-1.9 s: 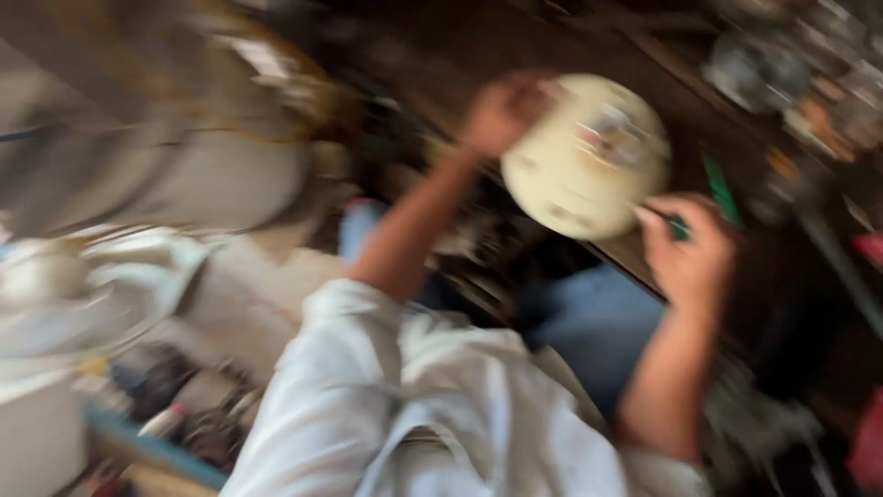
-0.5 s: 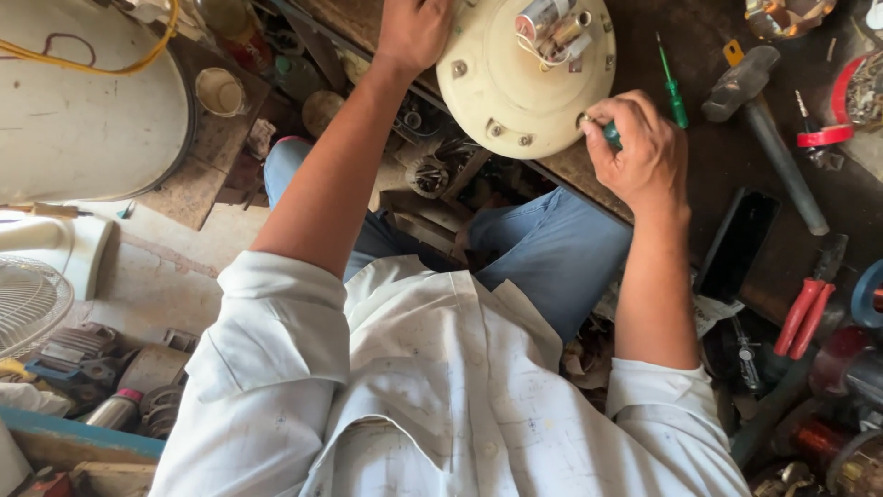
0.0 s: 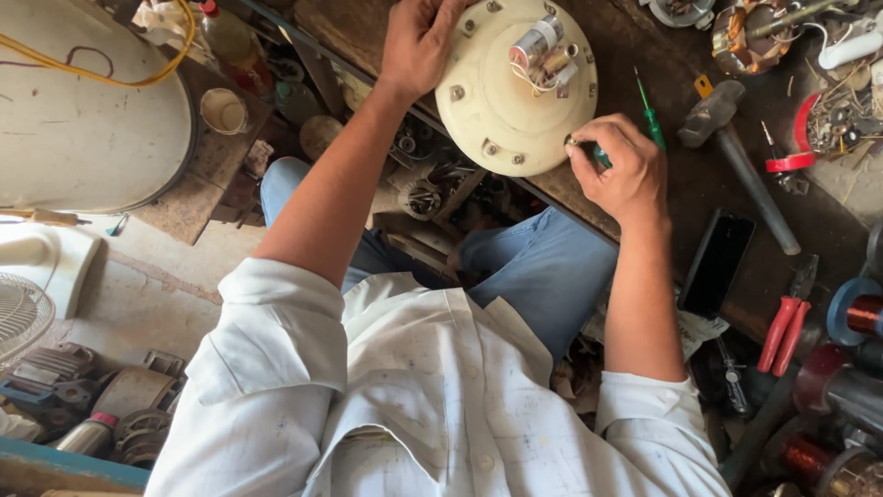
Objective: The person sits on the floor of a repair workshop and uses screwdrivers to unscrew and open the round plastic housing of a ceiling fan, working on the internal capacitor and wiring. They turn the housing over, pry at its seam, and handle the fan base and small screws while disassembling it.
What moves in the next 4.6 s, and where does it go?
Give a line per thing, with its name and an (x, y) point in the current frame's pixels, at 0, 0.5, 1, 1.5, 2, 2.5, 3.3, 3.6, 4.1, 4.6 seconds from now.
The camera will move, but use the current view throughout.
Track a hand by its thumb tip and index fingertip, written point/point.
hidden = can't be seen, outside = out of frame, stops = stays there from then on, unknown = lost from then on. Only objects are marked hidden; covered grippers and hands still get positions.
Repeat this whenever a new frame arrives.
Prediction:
large green screwdriver with yellow shaft: (600, 156) (640, 153) (703, 176) (748, 180) (667, 135) (668, 135) (659, 138) (654, 137) (599, 144) (635, 129)
small metal screw: (568, 141) (596, 140) (663, 168) (663, 155) hidden hidden hidden hidden hidden hidden
small metal screw: (457, 92) (457, 92) (457, 92) (457, 92) (457, 92) (560, 136) (558, 136) (557, 136) (555, 149) (560, 135)
left hand: outside (456, 2)/(462, 7) (469, 7)/(473, 8) (464, 2)/outside (492, 22)/outside (490, 13)/outside (486, 13)/outside (489, 8)/outside (488, 21)/(489, 6) outside/(476, 16)
right hand: (573, 145)/(581, 136) (602, 142)/(616, 136) (668, 166)/(678, 157) (868, 151)/(801, 148) (817, 136)/(734, 118) (792, 146)/(745, 114) (781, 147)/(733, 122) (769, 143)/(724, 123) (694, 129)/(654, 151) (691, 136)/(714, 111)

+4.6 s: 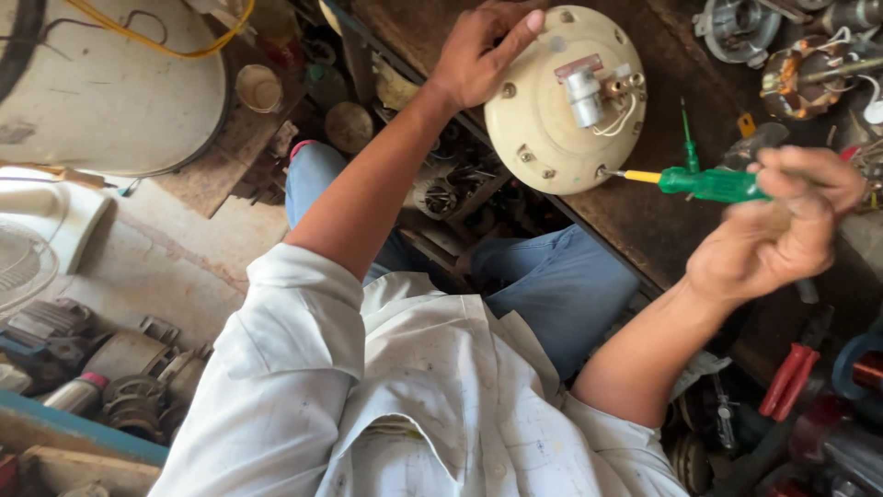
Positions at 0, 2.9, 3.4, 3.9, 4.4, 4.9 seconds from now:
large green screwdriver with yellow shaft: (690, 182) (661, 151) (684, 169) (700, 169) (706, 172) (656, 193)
small metal screw: (603, 171) (595, 163) (604, 164) (616, 157) (615, 159) (605, 168)
left hand: (538, 19)/(528, 37) (536, 10)/outside (531, 23)/(531, 33) (539, 17)/(540, 15) (543, 14)/(544, 17) (541, 12)/(546, 4)
right hand: (751, 199)/(777, 176) (690, 160)/(701, 156) (761, 185)/(761, 171) (755, 198)/(778, 174) (773, 193)/(793, 167) (613, 175)/(633, 161)

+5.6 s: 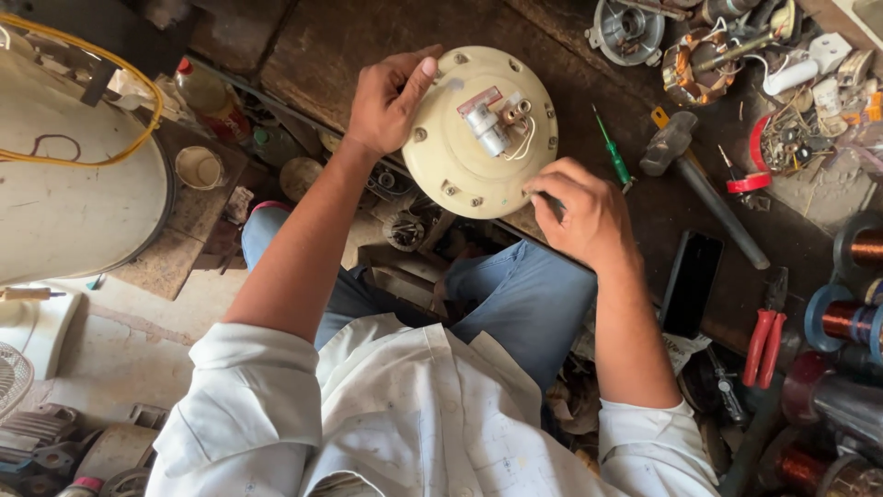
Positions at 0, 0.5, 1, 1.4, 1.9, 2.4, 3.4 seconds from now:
large green screwdriver with yellow shaft: (559, 210) (558, 199) (558, 206) (601, 196) (672, 212) (693, 249) (617, 184)
small metal screw: (527, 192) (526, 188) (528, 190) (529, 189) (637, 206) (639, 195) hidden
small metal screw: (419, 134) (419, 134) (419, 134) (419, 134) (419, 134) (419, 134) (531, 183)
left hand: (434, 64)/(436, 69) (434, 60)/(439, 62) (435, 62)/(439, 63) (433, 62)/(438, 53) (436, 90)/(428, 37) (388, 69)/(413, 43) (434, 70)/(442, 48)
right hand: (532, 198)/(530, 186) (525, 192)/(532, 181) (532, 191)/(534, 183) (539, 185)/(540, 183) (645, 204)/(656, 196) (770, 164)/(733, 178) (746, 178)/(687, 166)

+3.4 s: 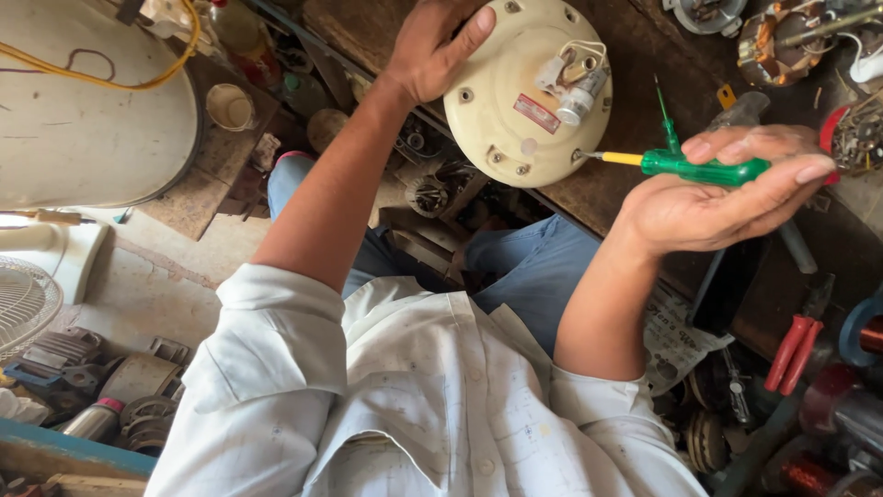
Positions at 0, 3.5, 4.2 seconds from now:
large green screwdriver with yellow shaft: (676, 164) hidden (663, 145)
left hand: (489, 21)/outside (496, 14)/(482, 16) (491, 33)/(489, 21)

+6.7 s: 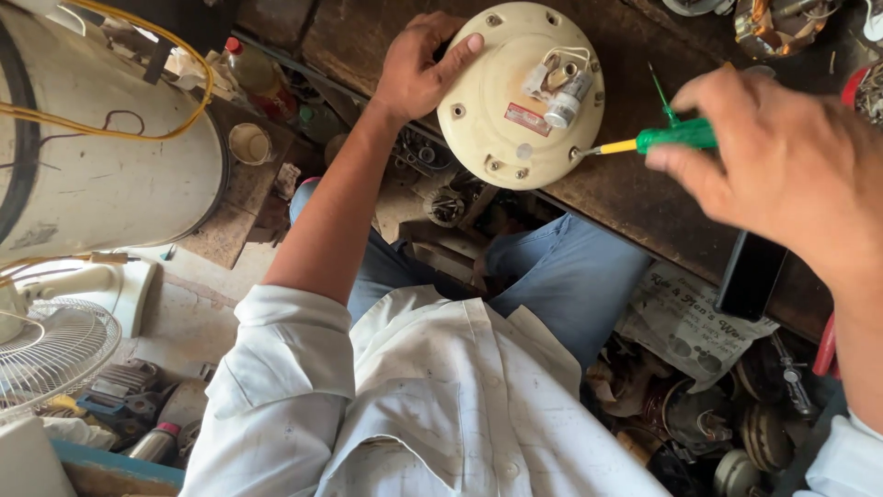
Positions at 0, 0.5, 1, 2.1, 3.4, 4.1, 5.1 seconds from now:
large green screwdriver with yellow shaft: (660, 139) (640, 151) (642, 153) (615, 132) stops
small metal screw: (575, 153) (578, 155) (576, 156) (577, 151) (585, 131) (579, 129) (568, 155)
left hand: (478, 44)/(476, 31) (475, 46)/(474, 34) (473, 46)/(470, 38) (477, 41)/(469, 40) (487, 26)/(482, 17) (482, 27)/(477, 17) (467, 44)/(462, 42)
right hand: (663, 161)/(689, 118) (665, 173)/(670, 140) (659, 171)/(671, 142) (592, 154)/(603, 143) (590, 139)/(594, 138) (583, 135)/(584, 129) (571, 157)/(574, 152)

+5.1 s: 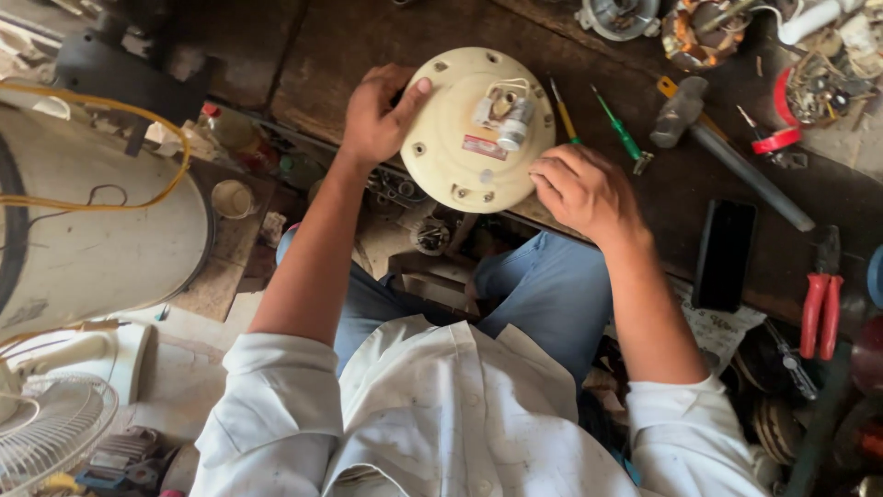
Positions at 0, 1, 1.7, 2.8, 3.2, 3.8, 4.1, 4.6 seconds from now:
round cream ceiling fan housing: (477, 130) (476, 133) (469, 153) (533, 125) (475, 122) (460, 123) (458, 121) (512, 141)
small metal screw: (533, 173) hidden (644, 183) stops
left hand: (426, 84)/(423, 82) (389, 76)/(419, 79) (447, 211)/(425, 111) (527, 134)/(524, 66) (484, 98)/(464, 43) (402, 152)/(388, 26) (373, 30)/(428, 15) (480, 187)/(437, 135)
right hand: (536, 175)/(537, 170) (582, 159)/(604, 148) (519, 119)/(535, 100) (580, 174)/(581, 142) (501, 145)/(516, 101) (515, 179)/(535, 138) (445, 206)/(482, 165) (584, 164)/(596, 128)

